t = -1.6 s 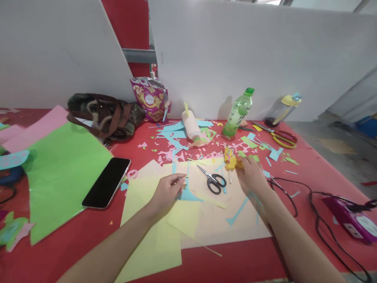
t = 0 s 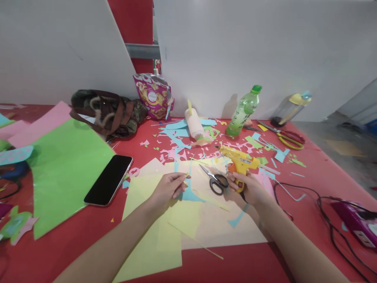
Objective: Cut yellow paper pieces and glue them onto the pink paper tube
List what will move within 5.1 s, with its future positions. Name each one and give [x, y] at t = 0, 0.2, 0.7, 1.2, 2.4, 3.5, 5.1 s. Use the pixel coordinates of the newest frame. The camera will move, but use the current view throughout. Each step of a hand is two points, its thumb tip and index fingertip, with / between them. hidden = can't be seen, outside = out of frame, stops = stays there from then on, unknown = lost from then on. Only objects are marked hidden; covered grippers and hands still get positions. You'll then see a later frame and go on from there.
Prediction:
yellow hot glue gun: [240, 162] [235, 166] [215, 177] [235, 166] hidden [215, 187] [222, 173]
narrow yellow paper strip: [187, 175] [191, 180] [201, 191] [188, 174] [185, 174] [187, 177] [187, 177]
left hand: [190, 174]/[192, 179] [193, 177]/[195, 183] [203, 189]/[206, 195] [191, 173]/[191, 176] [187, 173]/[187, 179] [189, 176]/[189, 182] [190, 177]/[189, 184]
right hand: [232, 174]/[236, 176] [229, 178]/[226, 176] [209, 191]/[208, 197] [226, 172]/[225, 172] unknown

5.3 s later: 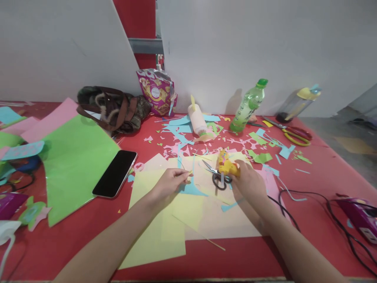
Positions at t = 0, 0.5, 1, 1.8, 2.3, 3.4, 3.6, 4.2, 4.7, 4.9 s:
narrow yellow paper strip: [191, 172] [193, 171] [192, 173] [200, 187] [199, 186] [187, 180] stops
left hand: [194, 173]/[189, 181] [197, 172]/[198, 173] [196, 175]/[197, 177] [195, 177]/[196, 188] [198, 184]/[194, 190] [185, 177]/[185, 182] [185, 180]/[186, 185] [191, 181]/[190, 183] stops
right hand: [233, 172]/[235, 164] [202, 183]/[199, 182] [190, 179]/[192, 185] [208, 188]/[206, 193] [208, 186]/[206, 190] [196, 178]/[193, 181] stops

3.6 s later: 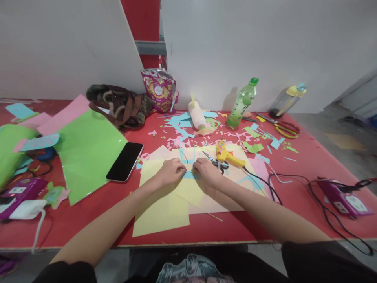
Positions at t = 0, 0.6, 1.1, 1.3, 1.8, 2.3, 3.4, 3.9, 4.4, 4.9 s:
left hand: [187, 168]/[188, 173] [192, 169]/[192, 172] [192, 169]/[192, 173] [191, 169]/[191, 172] [191, 169]/[192, 173] [191, 169]/[191, 175] [186, 176]/[189, 175] stops
right hand: [197, 168]/[195, 171] [197, 168]/[195, 171] [197, 168]/[195, 172] [197, 168]/[195, 172] [197, 171]/[195, 173] [198, 174]/[195, 172] [200, 179]/[196, 176] [198, 173]/[197, 174] [199, 178]/[195, 174] [199, 179]/[195, 174]

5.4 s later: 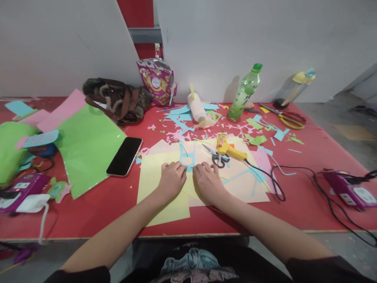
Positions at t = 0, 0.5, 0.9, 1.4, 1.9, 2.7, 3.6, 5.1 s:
narrow yellow paper strip: hidden hidden hidden hidden hidden hidden [201, 166] [183, 165]
left hand: [186, 170]/[189, 170] [186, 169]/[189, 170] [186, 170]/[189, 169] [186, 170]/[191, 164] [186, 171]/[192, 164] [185, 171]/[192, 164] [199, 172]/[200, 177] [189, 160]/[184, 161]
right hand: [201, 176]/[197, 171] [198, 175]/[194, 165] [198, 177]/[194, 166] [200, 174]/[196, 163] [198, 177]/[196, 166] [203, 175]/[200, 172] [201, 164]/[204, 165] [201, 143]/[199, 146]

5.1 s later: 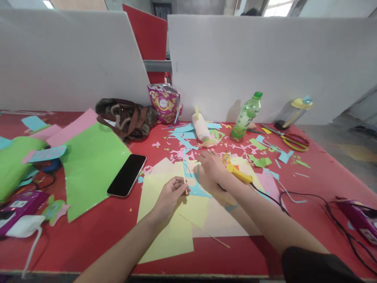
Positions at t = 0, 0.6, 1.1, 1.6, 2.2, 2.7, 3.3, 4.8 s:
yellow hot glue gun: [238, 174] [238, 174] [238, 174] [238, 174] [228, 168] [234, 159] [243, 164] [243, 164]
pink paper tube with paper fins: [201, 127] [201, 127] [201, 127] [201, 127] [201, 127] [201, 127] [201, 127] [195, 164]
narrow yellow paper strip: [186, 187] [196, 185] [193, 183] [194, 186] [190, 183] [195, 184] [195, 183] [176, 169]
left hand: [192, 182]/[187, 182] [202, 187]/[201, 187] [199, 187]/[196, 185] [198, 186]/[193, 184] [195, 183]/[189, 181] [199, 185]/[192, 183] [200, 186]/[192, 183] [178, 174]/[176, 169]
right hand: [204, 162]/[201, 164] [205, 196]/[194, 188] [202, 198]/[193, 185] [202, 197]/[196, 180] [240, 175]/[236, 162] [239, 157]/[232, 146] [208, 146]/[203, 141] [206, 199]/[199, 189]

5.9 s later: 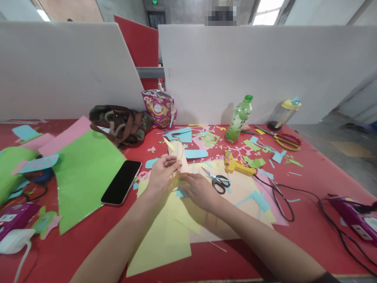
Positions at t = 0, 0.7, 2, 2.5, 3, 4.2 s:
yellow hot glue gun: [236, 166] [236, 166] [236, 166] [236, 166] [236, 166] [229, 163]
narrow yellow paper strip: [178, 161] [205, 194] [170, 142] [171, 142] [169, 142] [195, 164]
left hand: [184, 161]/[177, 158] [201, 205]/[202, 199] [174, 140]/[171, 139] [171, 139]/[172, 137] [169, 145]/[169, 140] [199, 167]/[197, 171]
right hand: [185, 184]/[180, 179] [213, 175]/[213, 182] [185, 186]/[183, 187] [178, 187]/[178, 188] [187, 183]/[185, 187] [232, 169]/[229, 165]

